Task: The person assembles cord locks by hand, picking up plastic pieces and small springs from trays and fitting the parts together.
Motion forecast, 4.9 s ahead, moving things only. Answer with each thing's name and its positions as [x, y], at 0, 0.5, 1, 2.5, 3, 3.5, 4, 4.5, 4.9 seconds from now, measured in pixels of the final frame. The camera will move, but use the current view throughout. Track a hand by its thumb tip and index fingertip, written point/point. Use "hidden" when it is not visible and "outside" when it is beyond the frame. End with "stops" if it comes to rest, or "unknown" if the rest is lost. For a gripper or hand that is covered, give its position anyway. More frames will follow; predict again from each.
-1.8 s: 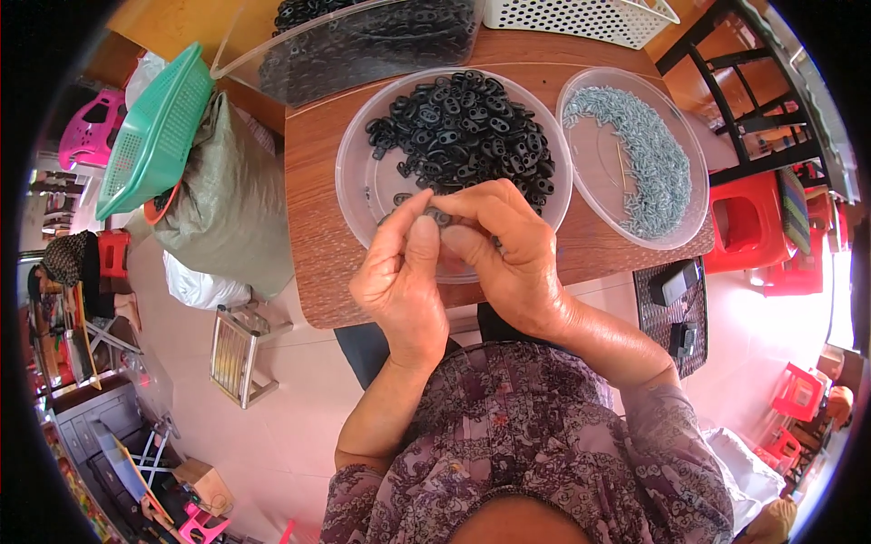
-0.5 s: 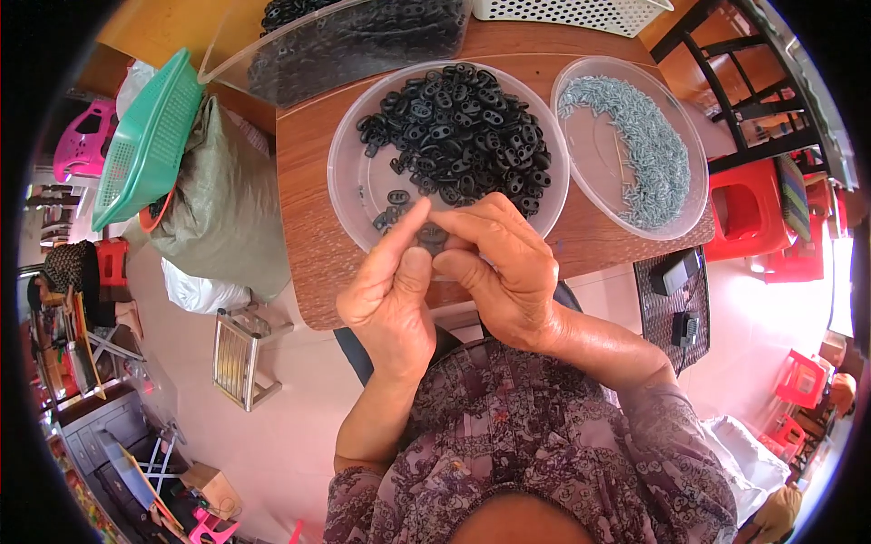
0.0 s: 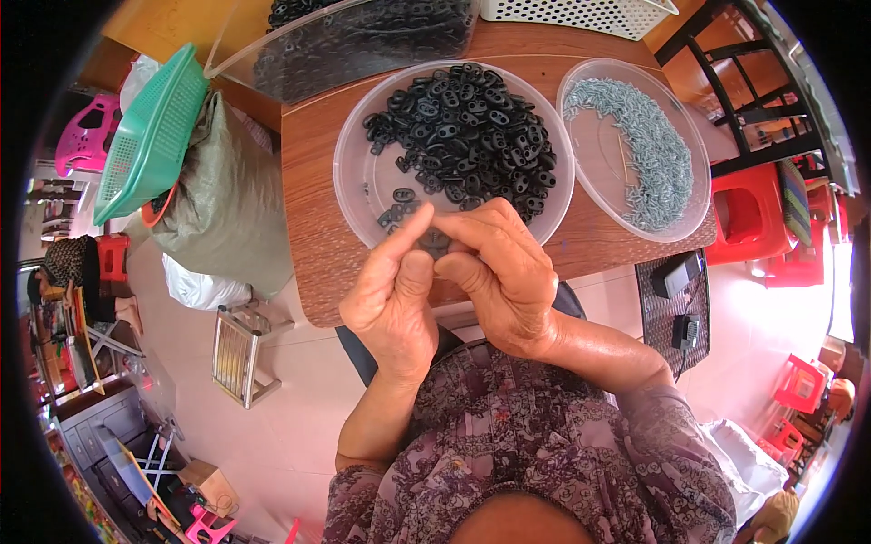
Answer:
small black cord lock plunger: hidden hidden hidden hidden hidden hidden [448, 210] [458, 207] [495, 209]
left hand: [426, 258]/[415, 213] [425, 256]/[412, 218] [423, 269]/[418, 225] [408, 208]/[406, 187] [431, 188]/[432, 165] [428, 207]/[433, 196] [439, 221]/[444, 207] [450, 215]/[455, 207] [490, 213]/[495, 209]
right hand: [443, 262]/[448, 223] [445, 259]/[445, 230] [438, 268]/[442, 232] outside [608, 89]/[602, 83] [592, 143]/[590, 133] [573, 144]/[577, 138] [590, 141]/[589, 138] [514, 203]/[515, 196]

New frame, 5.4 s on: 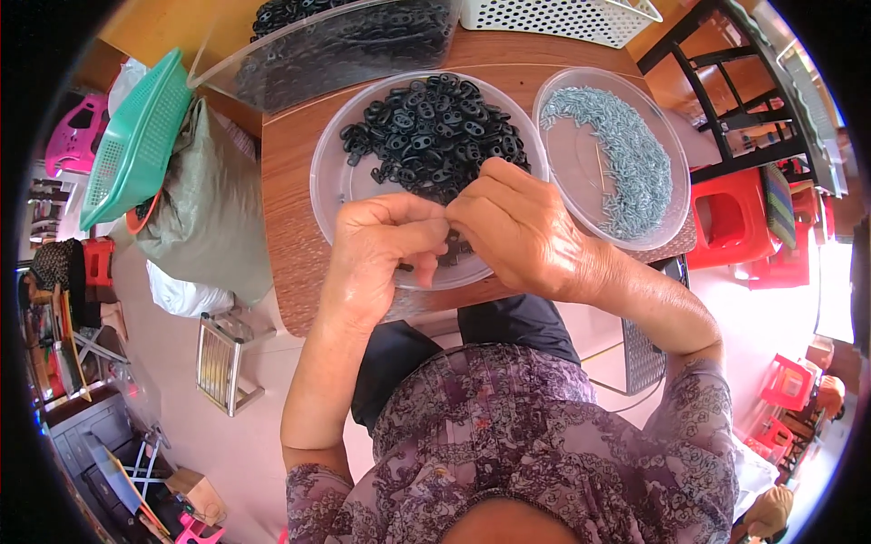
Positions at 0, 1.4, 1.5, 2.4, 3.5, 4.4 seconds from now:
small black cord lock plunger: hidden [432, 213] [430, 211] [425, 211] [418, 223] [412, 217]
left hand: [443, 222]/[446, 222] [435, 227]/[440, 227] [425, 215]/[433, 220] [420, 217]/[428, 202] [412, 231]/[420, 212] [405, 222]/[414, 209]
right hand: [478, 242]/[477, 223] [446, 207]/[452, 202] [448, 209]/[452, 205] [441, 210]/[444, 205] [440, 223]/[440, 227] [432, 218]/[428, 222]

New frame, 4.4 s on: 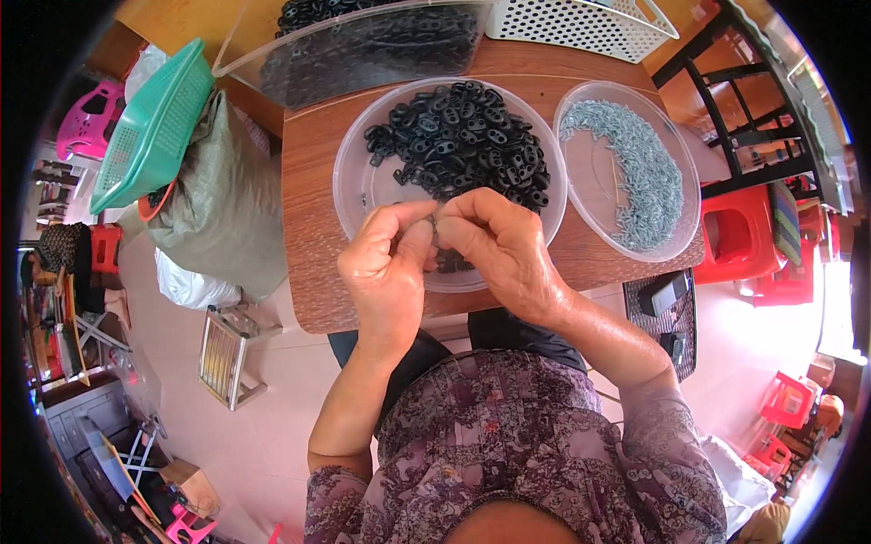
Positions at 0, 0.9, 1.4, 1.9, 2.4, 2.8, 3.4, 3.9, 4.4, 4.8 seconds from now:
small black cord lock plunger: [431, 220] [407, 217] [396, 220] [388, 221] [394, 218] [409, 222] [415, 227] [419, 227] [425, 223] [428, 221]
small metal spring: [435, 218] [414, 223] [401, 225] [394, 226] [401, 224] [417, 230] hidden hidden hidden hidden
black oval cord lock housing: hidden hidden hidden hidden [445, 196] [443, 216] [438, 217] stops
left hand: [423, 226]/[434, 213] [404, 223]/[405, 203] [392, 221]/[390, 204] [382, 221]/[381, 204] [389, 218]/[384, 198] [406, 224]/[397, 202] [413, 235]/[404, 211] [417, 233]/[405, 212] [431, 229]/[427, 203] [419, 221]/[417, 194]
right hand: [452, 222]/[447, 227] [501, 156]/[499, 146] [447, 183]/[447, 177] [442, 200]/[438, 188] [448, 204]/[446, 192] [454, 208]/[440, 199] [450, 212]/[436, 202] [442, 222]/[435, 214] [444, 233]/[445, 218] [450, 240]/[439, 205]

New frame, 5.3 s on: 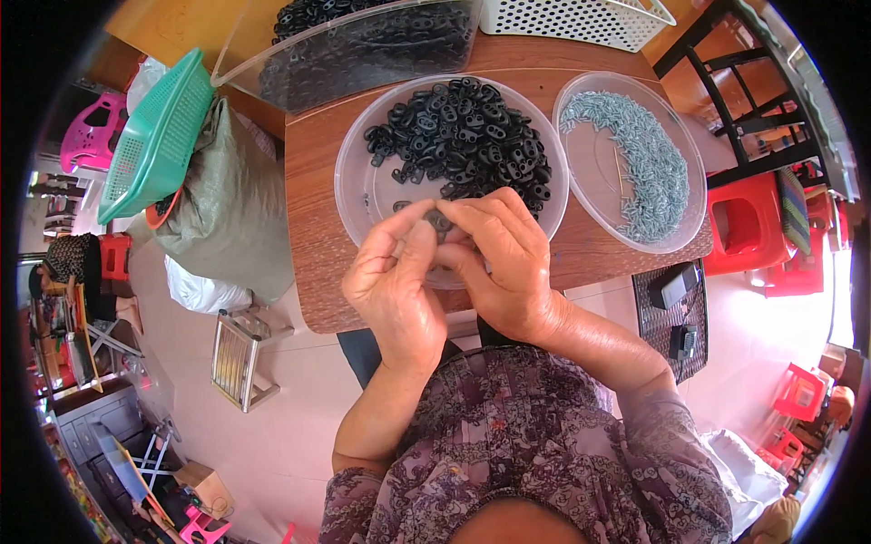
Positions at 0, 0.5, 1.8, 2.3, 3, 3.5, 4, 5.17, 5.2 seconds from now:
small black cord lock plunger: [434, 223] [436, 236] [424, 253] [431, 266] [544, 58] hidden hidden hidden hidden
black oval cord lock housing: [438, 220] [439, 232] [427, 250] [434, 265] [544, 58] hidden hidden hidden hidden
left hand: [420, 227]/[422, 202] [425, 244]/[421, 207] [405, 271]/[410, 238] [411, 286]/[415, 255] [405, 197]/[390, 184] [397, 189]/[389, 174] [428, 220]/[429, 196] [457, 225]/[463, 203] [465, 227]/[474, 207]
right hand: [449, 247]/[451, 205] [449, 259]/[452, 218] [440, 268]/[439, 251] [430, 276]/[443, 251] [560, 54]/[555, 58] [580, 34]/[581, 33] [526, 176]/[521, 164] [542, 182]/[536, 185] [544, 184]/[539, 186]

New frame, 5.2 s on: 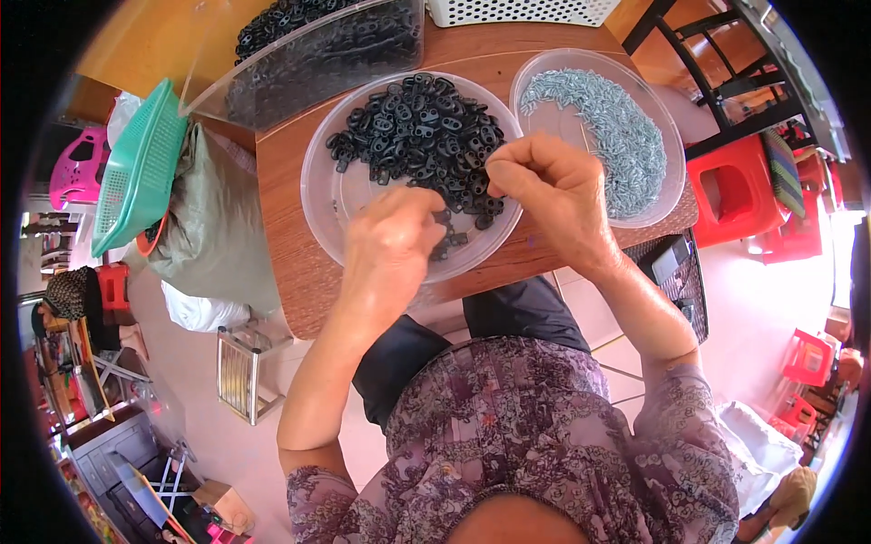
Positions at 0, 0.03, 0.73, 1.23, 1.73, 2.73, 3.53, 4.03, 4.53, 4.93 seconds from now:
small black cord lock plunger: hidden hidden hidden [413, 236] [418, 239] [410, 226] [430, 223] [411, 216] [406, 224] [408, 222]
small metal spring: hidden hidden hidden hidden hidden hidden [479, 190] [417, 215] [421, 220] [412, 218]
left hand: [425, 221]/[427, 199] [433, 222]/[438, 201] [418, 229]/[420, 219] [412, 238]/[410, 231] [413, 237]/[411, 228] [409, 224]/[407, 215] [427, 226]/[426, 214] [413, 218]/[402, 202] [406, 225]/[400, 209] [405, 221]/[408, 218]
right hand: [500, 168]/[496, 172] [503, 169]/[499, 173] [543, 160]/[540, 147] [553, 160]/[547, 151] [553, 162]/[553, 152] [544, 163]/[546, 156] [493, 191]/[494, 177] [432, 223]/[427, 214] [436, 223]/[429, 207] [429, 224]/[422, 208]

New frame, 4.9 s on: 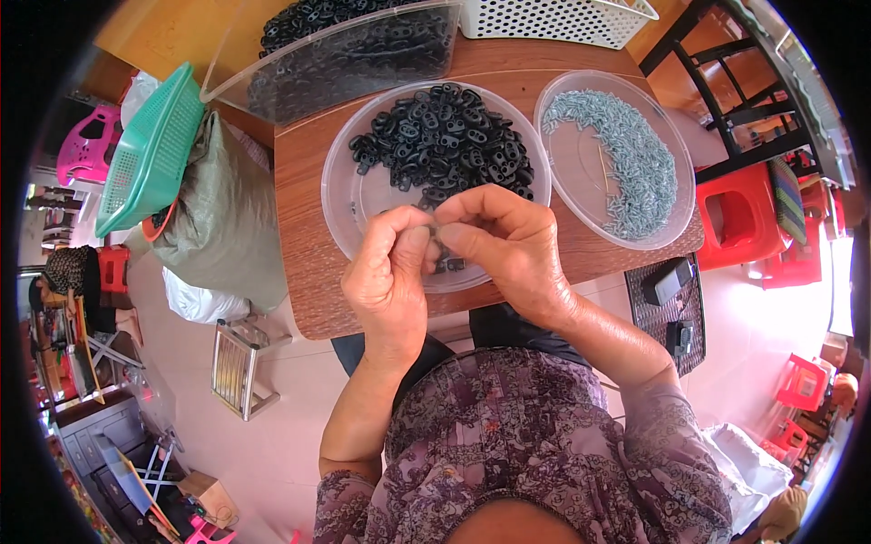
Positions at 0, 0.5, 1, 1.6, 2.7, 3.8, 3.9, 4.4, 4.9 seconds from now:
small black cord lock plunger: [430, 230] [428, 227] [430, 233] [433, 236] [420, 227] [384, 225] [385, 224] [387, 223] [395, 223]
small metal spring: [434, 226] [440, 222] [439, 226] [438, 233] [426, 227] [392, 230] [393, 228] [395, 227] [403, 228]
black oval cord lock housing: hidden hidden hidden hidden hidden hidden hidden [436, 201] [427, 216]
left hand: [427, 228]/[431, 226] [428, 227]/[423, 212] [425, 232]/[424, 225] [430, 238]/[429, 233] [419, 229]/[422, 227] [378, 227]/[380, 211] [379, 228]/[380, 211] [385, 225]/[384, 208] [396, 225]/[394, 207]
right hand: [450, 233]/[444, 217] [455, 226]/[450, 209] [453, 235]/[446, 204] [453, 236]/[443, 210] [444, 233]/[444, 230] [458, 202]/[453, 190] [455, 205]/[452, 195] [451, 205]/[449, 198] [439, 216]/[422, 202]

